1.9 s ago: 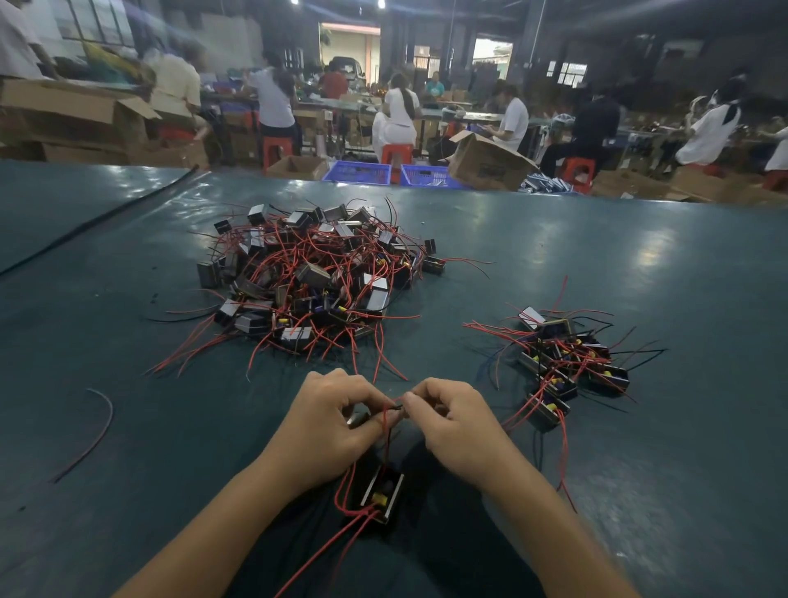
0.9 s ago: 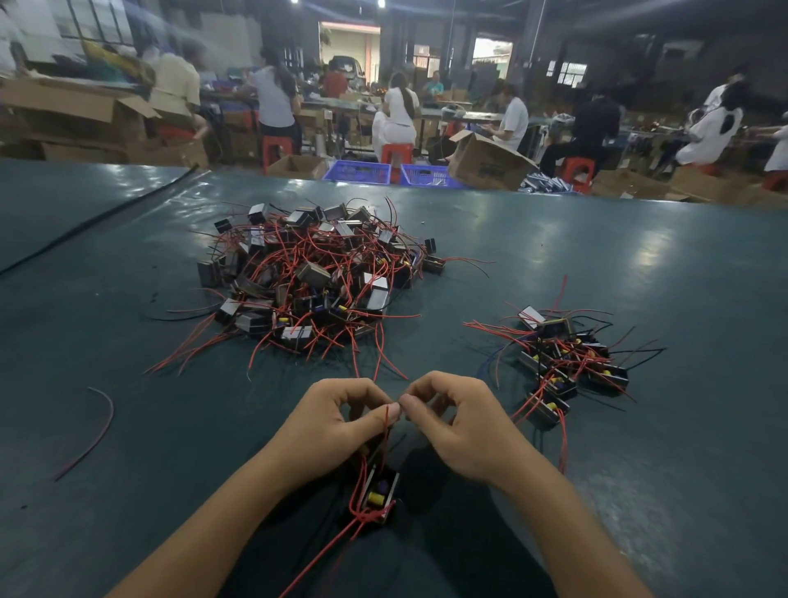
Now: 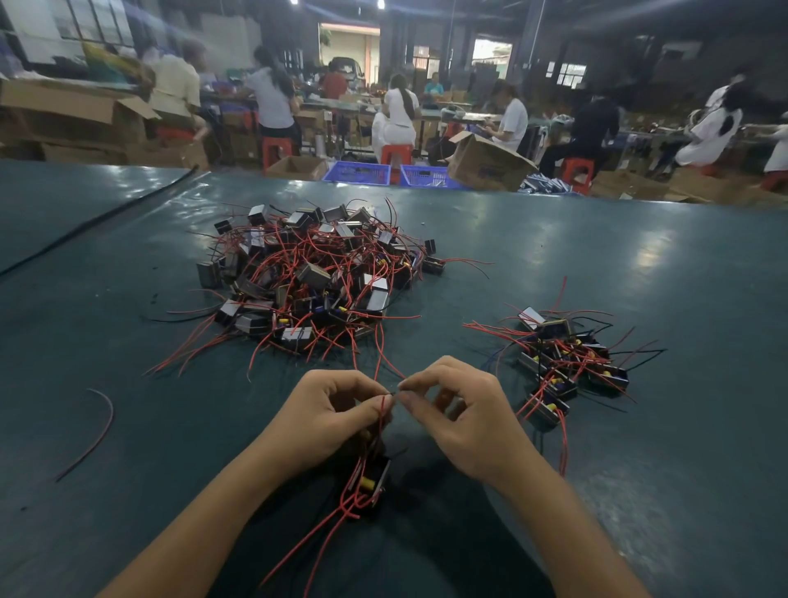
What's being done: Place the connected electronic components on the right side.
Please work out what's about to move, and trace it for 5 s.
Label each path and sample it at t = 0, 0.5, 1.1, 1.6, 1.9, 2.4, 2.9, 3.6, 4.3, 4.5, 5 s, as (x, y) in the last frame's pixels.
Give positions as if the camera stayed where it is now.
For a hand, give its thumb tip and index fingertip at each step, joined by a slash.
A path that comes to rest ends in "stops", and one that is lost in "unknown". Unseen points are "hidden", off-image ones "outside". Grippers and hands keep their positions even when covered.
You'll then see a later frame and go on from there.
left hand: (390, 402)/(396, 407) (393, 416)/(400, 415) (394, 402)/(392, 405) (391, 397)/(391, 398) (389, 398)/(391, 401) (388, 403)/(400, 407) (396, 417)/(397, 419) (391, 409)/(396, 409) (387, 408)/(392, 405) (389, 411)/(393, 408) (394, 413)/(397, 410)
right hand: (400, 394)/(399, 387) (403, 408)/(411, 417) (394, 397)/(402, 408) (396, 400)/(397, 398) (393, 402)/(393, 400) (392, 396)/(394, 403) (398, 403)/(404, 421) (396, 397)/(400, 406) (396, 398)/(401, 397) (394, 401)/(403, 411) (402, 402)/(409, 411)

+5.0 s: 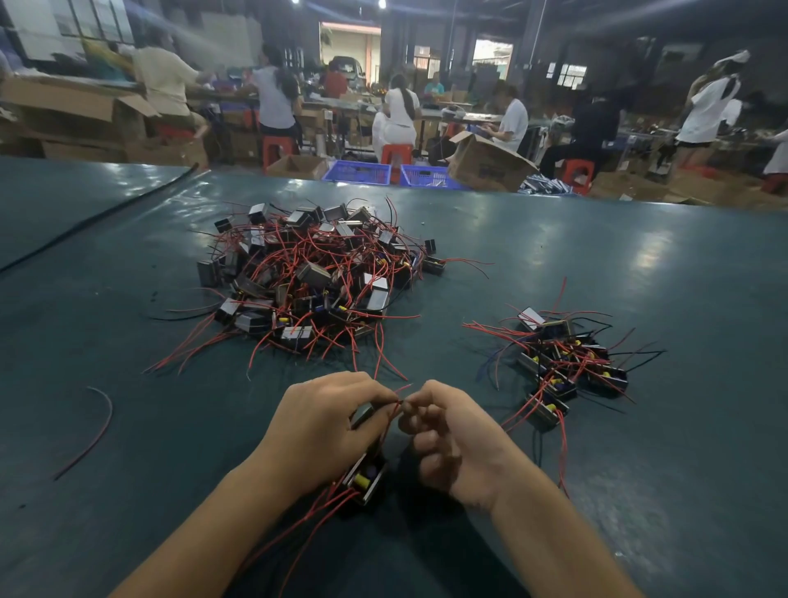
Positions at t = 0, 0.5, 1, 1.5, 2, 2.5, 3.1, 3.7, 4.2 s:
connected pair of black components with red wires: (362, 471) (366, 449) (367, 440) (372, 449) (370, 453) (370, 456) (374, 456) (378, 459) (387, 468)
left hand: (394, 413)/(397, 410) (368, 385)/(386, 377) (365, 367)/(377, 380) (385, 383)/(391, 388) (388, 390)/(396, 398) (398, 401)/(403, 404) (396, 394)/(398, 398) (410, 408)/(411, 405) (416, 413)/(420, 405)
right hand: (402, 401)/(408, 411) (375, 397)/(390, 411) (393, 389)/(397, 387) (395, 376)/(386, 385) (390, 379)/(390, 388) (394, 380)/(394, 393) (394, 375)/(394, 387) (404, 392)/(414, 411) (410, 385)/(419, 411)

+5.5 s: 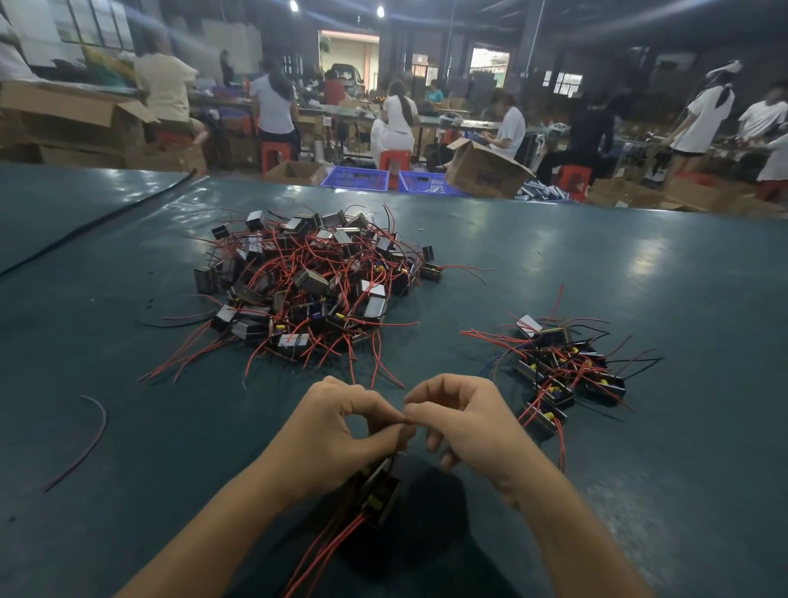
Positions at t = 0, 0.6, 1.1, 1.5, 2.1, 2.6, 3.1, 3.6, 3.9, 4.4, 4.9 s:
connected pair of black components with red wires: (376, 490) (372, 485) (373, 481) (368, 487) (371, 491) (369, 486) (369, 487) (367, 485) (367, 488) (368, 489) (366, 504)
left hand: (416, 432)/(409, 432) (405, 424)/(403, 428) (401, 420)/(402, 424) (401, 427)/(405, 435) (408, 436)/(402, 436) (398, 427)/(400, 432) (398, 425)/(398, 429) (398, 424)/(397, 425) (395, 427)/(398, 435) (400, 422)/(401, 430) (398, 438)/(394, 446)
right hand: (403, 411)/(406, 413) (397, 402)/(406, 428) (404, 405)/(411, 421) (388, 416)/(395, 423) (402, 416)/(397, 411) (394, 410)/(401, 429) (396, 408)/(407, 424) (392, 429)/(402, 427) (380, 424)/(406, 436) (397, 421)/(398, 418) (388, 414)/(394, 432)

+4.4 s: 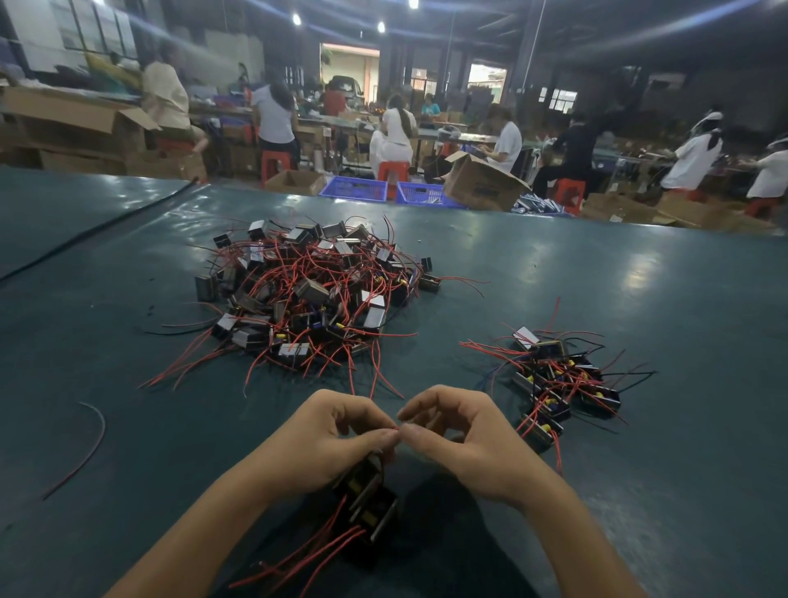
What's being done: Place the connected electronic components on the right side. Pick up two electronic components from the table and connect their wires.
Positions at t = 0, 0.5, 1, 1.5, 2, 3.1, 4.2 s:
connected pair of black components with red wires: (368, 499) (366, 514) (366, 513) (365, 510) (411, 417) (552, 373) (552, 373)
small black component with red wires: (374, 317) (374, 317) (374, 317) (374, 317) (374, 317) (374, 317) (450, 302)
left hand: (400, 433)/(402, 440) (398, 448)/(394, 456) (404, 449)/(403, 455) (399, 442)/(402, 444) (365, 394)/(381, 380) (331, 382)/(343, 367) (339, 381)/(348, 369)
right hand: (397, 431)/(398, 429) (388, 425)/(394, 442) (398, 425)/(407, 435) (398, 430)/(401, 443) (440, 373)/(438, 387) (384, 321)/(386, 328) (433, 288)/(450, 267)

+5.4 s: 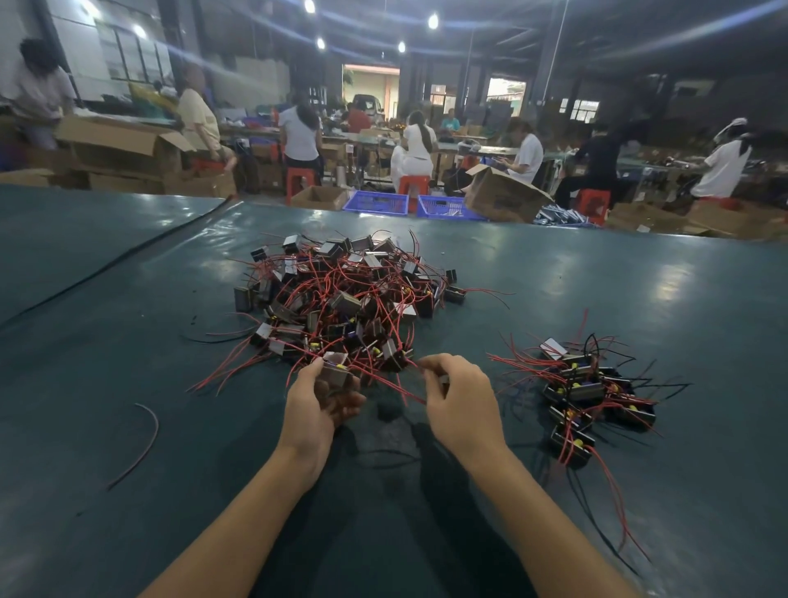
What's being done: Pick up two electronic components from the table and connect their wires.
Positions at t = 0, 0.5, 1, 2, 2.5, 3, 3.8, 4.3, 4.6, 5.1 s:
small black component with red wires: (334, 376) (340, 382) (354, 385) (364, 393) (365, 395) (363, 396) (360, 396) (359, 396) (355, 392) (365, 400)
small black component with red wires: (394, 355) (419, 408) (427, 454) (411, 458) stops
left hand: (320, 358)/(350, 359) (350, 374)/(345, 368) (364, 378)/(373, 364) (362, 383)/(374, 375) (367, 389)/(380, 379) (363, 392)/(377, 382) (363, 396)/(371, 383) (363, 391)/(377, 380) (362, 382)/(370, 374) (371, 394)/(378, 384)
right hand: (428, 367)/(419, 361) (451, 413)/(441, 402) (453, 398)/(457, 406) (453, 398)/(453, 404) (456, 398)/(457, 402) (479, 383)/(481, 395) (472, 385)/(472, 398) (487, 370)/(479, 387) (495, 366)/(475, 414) (471, 445)/(470, 435)

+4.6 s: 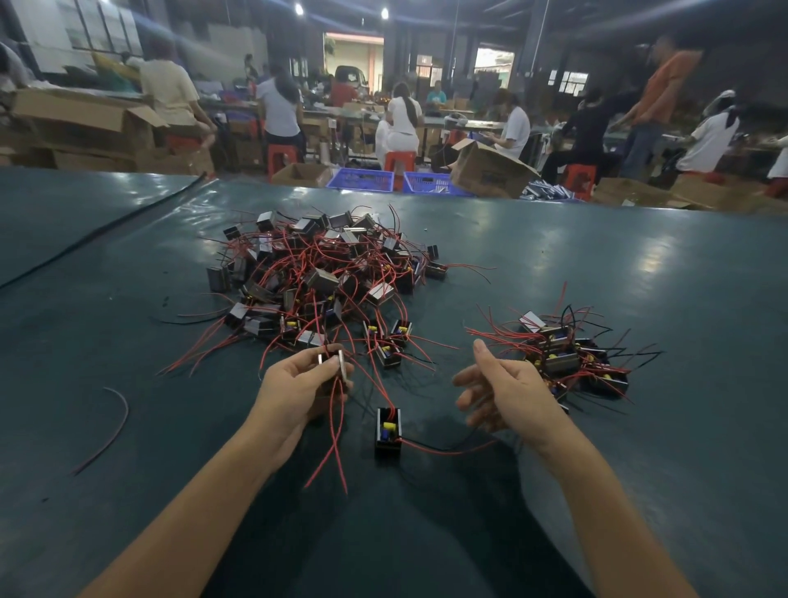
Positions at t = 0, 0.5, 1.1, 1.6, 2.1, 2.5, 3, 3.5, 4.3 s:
small black component with red wires: (331, 369) (341, 376) (345, 433) (360, 446) (366, 452) (362, 451) (349, 464) (339, 470) hidden
left hand: (338, 359)/(346, 350) (347, 370)/(354, 360) (361, 393)/(363, 410) (395, 380)/(385, 394) (412, 382)/(403, 393) (411, 388)/(414, 383) (400, 381)/(403, 388) (401, 384)/(400, 401) (405, 383)/(406, 393)
right hand: (470, 338)/(451, 386) (443, 415)/(443, 406) (434, 373)/(428, 356) (425, 365)/(425, 374) (414, 358)/(412, 363) (417, 362)/(418, 359) (417, 365)/(420, 365) (408, 374)/(411, 377) (404, 382)/(400, 376)

